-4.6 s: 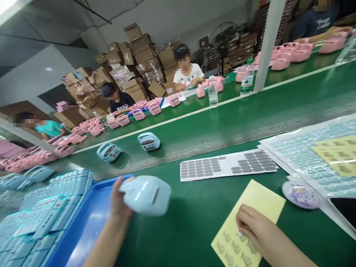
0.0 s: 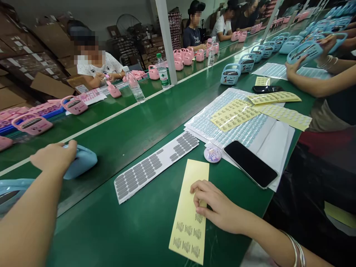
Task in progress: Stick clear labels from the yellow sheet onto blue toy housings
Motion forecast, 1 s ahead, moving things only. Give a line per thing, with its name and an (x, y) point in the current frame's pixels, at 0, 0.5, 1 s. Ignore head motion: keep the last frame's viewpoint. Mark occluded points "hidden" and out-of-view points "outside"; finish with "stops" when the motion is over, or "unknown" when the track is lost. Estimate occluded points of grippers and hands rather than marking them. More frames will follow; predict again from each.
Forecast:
blue Mickey toy housing: (80, 162) (75, 165) (69, 169)

